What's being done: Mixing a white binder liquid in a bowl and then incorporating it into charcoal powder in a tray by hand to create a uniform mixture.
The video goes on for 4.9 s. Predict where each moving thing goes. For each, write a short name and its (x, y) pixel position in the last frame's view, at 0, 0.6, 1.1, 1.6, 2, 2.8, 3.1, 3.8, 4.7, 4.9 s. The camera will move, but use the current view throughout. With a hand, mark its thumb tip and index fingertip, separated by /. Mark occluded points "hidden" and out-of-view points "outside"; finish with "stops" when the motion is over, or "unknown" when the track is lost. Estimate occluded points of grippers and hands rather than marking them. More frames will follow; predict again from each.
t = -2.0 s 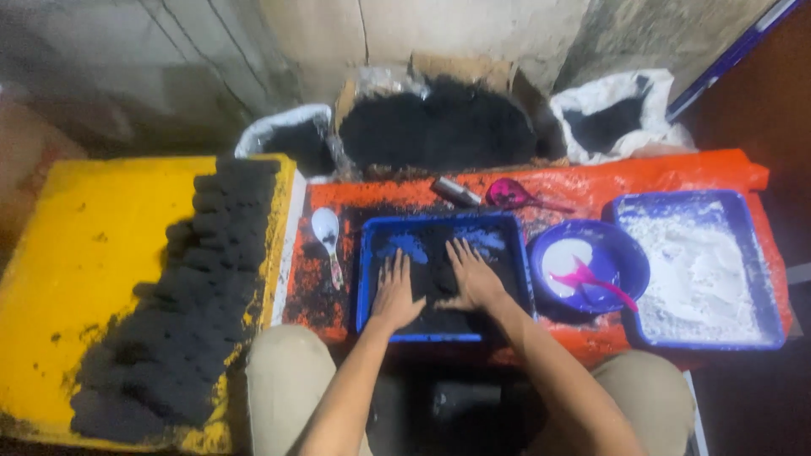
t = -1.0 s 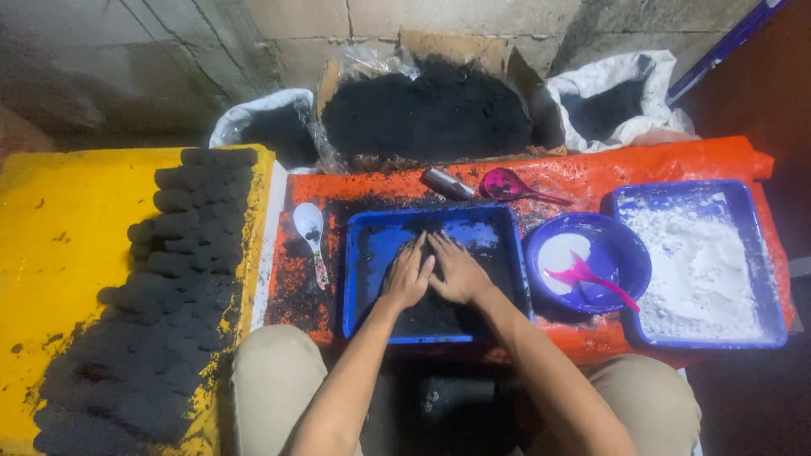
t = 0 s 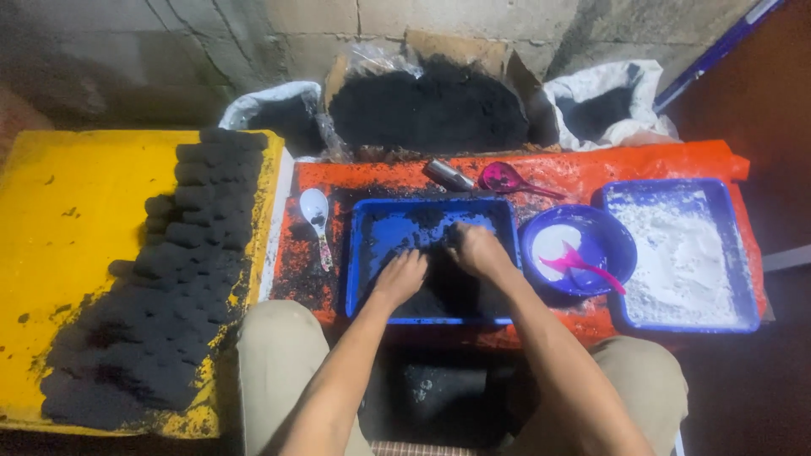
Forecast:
left hand: (423, 278)/(424, 258) (418, 237)/(417, 228) (434, 212)/(427, 220) (416, 215)/(424, 205) (424, 212)/(425, 209) (445, 208)/(410, 227) (439, 206)/(413, 226) (434, 201)/(415, 227) (431, 206)/(423, 217) (425, 210)/(426, 215)
right hand: (450, 250)/(453, 238) (467, 219)/(463, 208) (456, 205)/(462, 200) (468, 212)/(465, 195) (459, 219)/(461, 199) (461, 191)/(474, 211) (461, 208)/(461, 200) (462, 202)/(466, 207) (449, 212)/(449, 215) (450, 210)/(460, 223)

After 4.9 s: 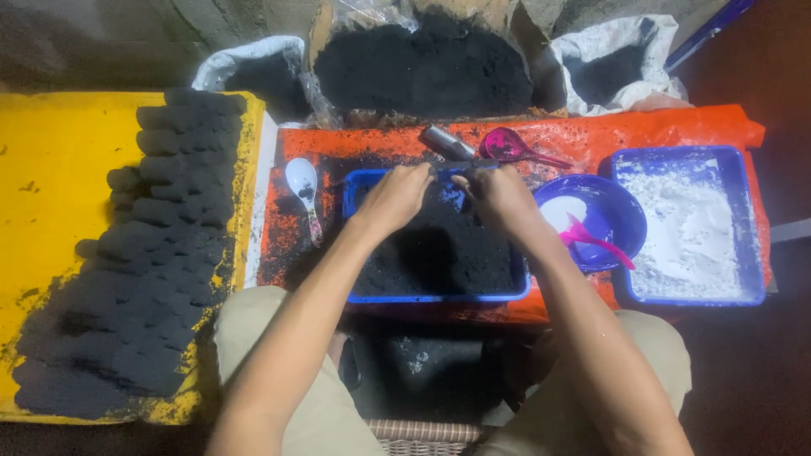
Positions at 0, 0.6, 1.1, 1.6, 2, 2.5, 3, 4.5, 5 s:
left hand: (427, 182)/(428, 188) (418, 185)/(420, 177) (445, 182)/(419, 195) (414, 294)/(416, 226) (418, 259)/(405, 209) (419, 250)/(403, 205) (420, 252)/(418, 214) (428, 191)/(420, 197) (422, 191)/(420, 194)
right hand: (454, 183)/(464, 197) (428, 235)/(442, 198) (441, 232)/(441, 216) (436, 284)/(446, 216) (438, 277)/(452, 215) (426, 263)/(448, 197) (432, 245)/(426, 220) (461, 174)/(471, 189) (460, 188)/(463, 181)

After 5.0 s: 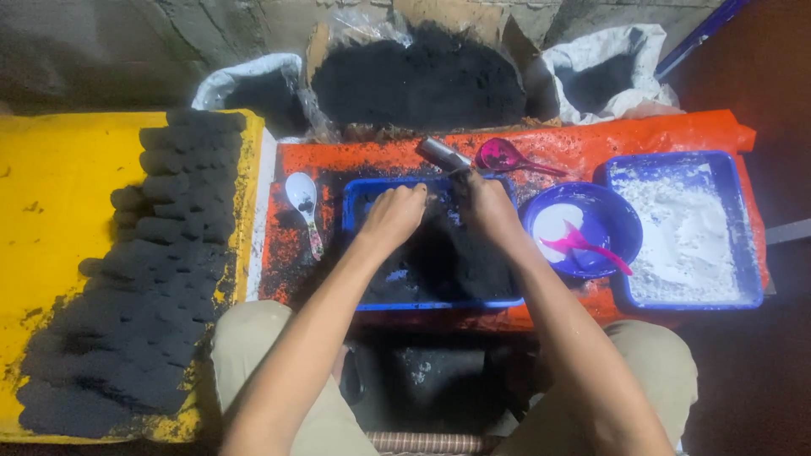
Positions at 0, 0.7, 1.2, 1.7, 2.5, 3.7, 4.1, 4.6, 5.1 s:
blue charcoal mixing tray: (432, 243) (432, 243) (432, 243) (432, 243) (432, 243) (433, 262) stops
black charcoal powder mixture: (436, 244) (437, 241) (432, 239) (426, 241) (423, 229) (427, 255) (431, 259) (430, 263) (430, 253)
left hand: (420, 202)/(418, 205) (424, 205)/(422, 204) (430, 285)/(409, 215) (414, 258)/(409, 210) (411, 207)/(379, 194) (400, 311)/(376, 259) (362, 313)/(375, 265) (403, 291)/(389, 243) (442, 282)/(424, 238)
right hand: (458, 198)/(461, 191) (457, 193)/(460, 188) (453, 237)/(463, 207) (427, 274)/(435, 220) (422, 216)/(431, 192) (471, 300)/(479, 252) (491, 292)/(493, 282) (444, 285)/(455, 252) (422, 301)/(430, 229)

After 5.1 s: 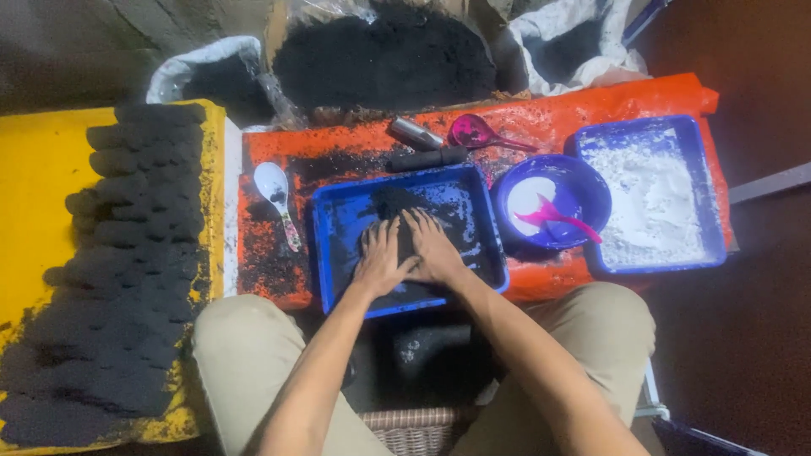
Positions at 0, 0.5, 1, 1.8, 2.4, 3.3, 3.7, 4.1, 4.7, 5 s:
black charcoal powder mixture: (404, 234) (406, 233) (416, 237) (417, 245) (415, 244) (411, 250) (414, 246) (415, 248) (418, 270) (413, 274)
left hand: (418, 262)/(397, 220) (398, 236)/(397, 229) (383, 218)/(389, 199) (394, 221)/(386, 215) (395, 217)/(383, 200) (387, 222)/(384, 198) (392, 218)/(391, 212) (380, 234)/(388, 223) (331, 260)/(314, 256) (324, 256)/(310, 238)
right hand: (400, 283)/(403, 210) (420, 248)/(414, 227) (436, 213)/(435, 202) (431, 198)/(438, 201) (434, 200)/(435, 196) (426, 206)/(429, 189) (421, 203)/(432, 205) (438, 223)/(436, 205) (445, 240)/(443, 240) (475, 211)/(468, 210)

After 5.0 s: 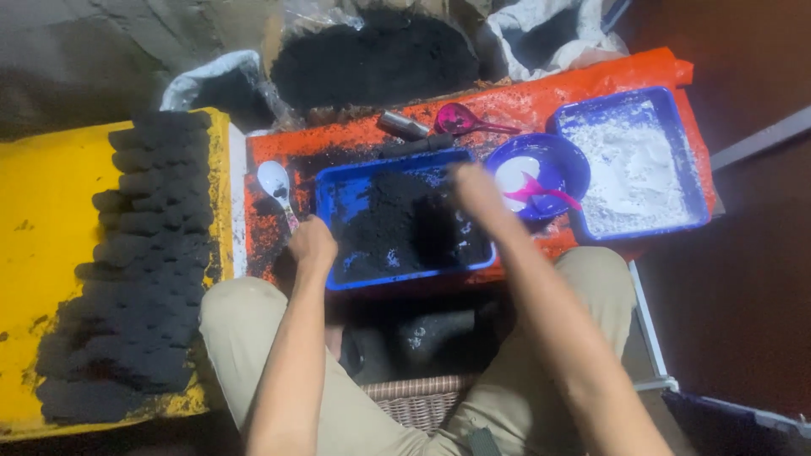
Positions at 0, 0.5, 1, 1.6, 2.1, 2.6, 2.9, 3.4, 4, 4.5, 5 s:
round purple bowl: (539, 177) (533, 177) (543, 156) (430, 189) (404, 181) (394, 174) (398, 175) (394, 171) (393, 177) (390, 175) (385, 169)
bright pink mixing spoon: (541, 191) (541, 191) (550, 176) (444, 201) (414, 189) (412, 177) (404, 156) (410, 145) (383, 169) (408, 151) (418, 151)
left hand: (323, 240)/(310, 225) (351, 231)/(335, 225) (353, 220)/(338, 213) (377, 175)/(365, 164) (367, 148)/(376, 164) (353, 144)/(362, 166) (357, 144)/(366, 164) (355, 140)/(358, 166) (355, 143)/(356, 174) (353, 138)/(353, 170) (353, 138)/(357, 157)
right hand: (456, 187)/(450, 187) (588, 167)/(589, 174) (597, 167)/(599, 159) (475, 161)/(473, 149) (441, 163)/(436, 151) (438, 184)/(437, 182) (429, 173)/(420, 158) (430, 162)/(423, 150) (410, 186)/(400, 179) (427, 165)/(423, 159) (437, 154)/(435, 152)

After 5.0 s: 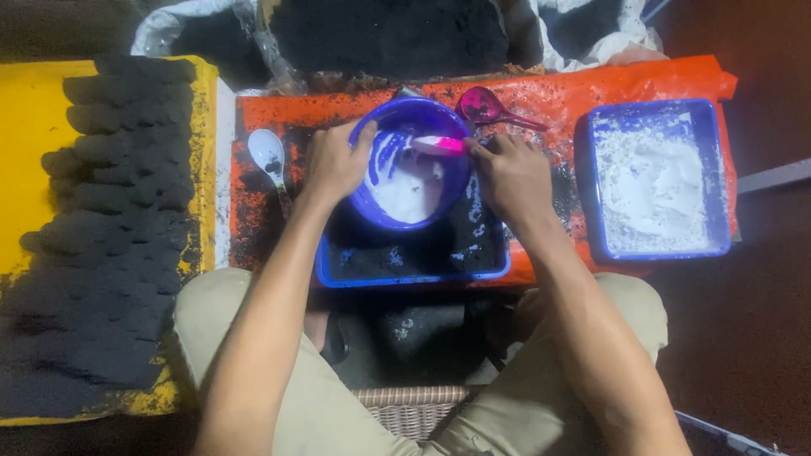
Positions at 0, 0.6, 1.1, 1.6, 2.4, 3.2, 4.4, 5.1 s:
round purple bowl: (408, 162) (404, 159) (400, 155) (399, 150) (463, 157) (566, 186) (560, 193) (560, 193)
bright pink mixing spoon: (449, 146) (449, 158) (443, 159) (430, 160) (501, 167) (588, 194) (584, 200) (584, 200)
black charcoal powder mixture: (408, 244) (408, 244) (408, 244) (408, 244) (408, 244) (408, 244) (390, 216) (407, 230)
left hand: (380, 125)/(380, 147) (370, 124)/(377, 120) (368, 122)/(373, 114) (368, 119)/(364, 104) (423, 112)/(421, 142) (544, 169)/(526, 162) (360, 191)/(347, 188) (370, 184)/(366, 178)
right hand: (475, 154)/(471, 152) (476, 166)/(469, 159) (471, 168)/(464, 162) (454, 165)/(447, 152) (521, 161)/(528, 155) (625, 198)/(631, 193) (395, 200)/(393, 210) (426, 186)/(430, 175)

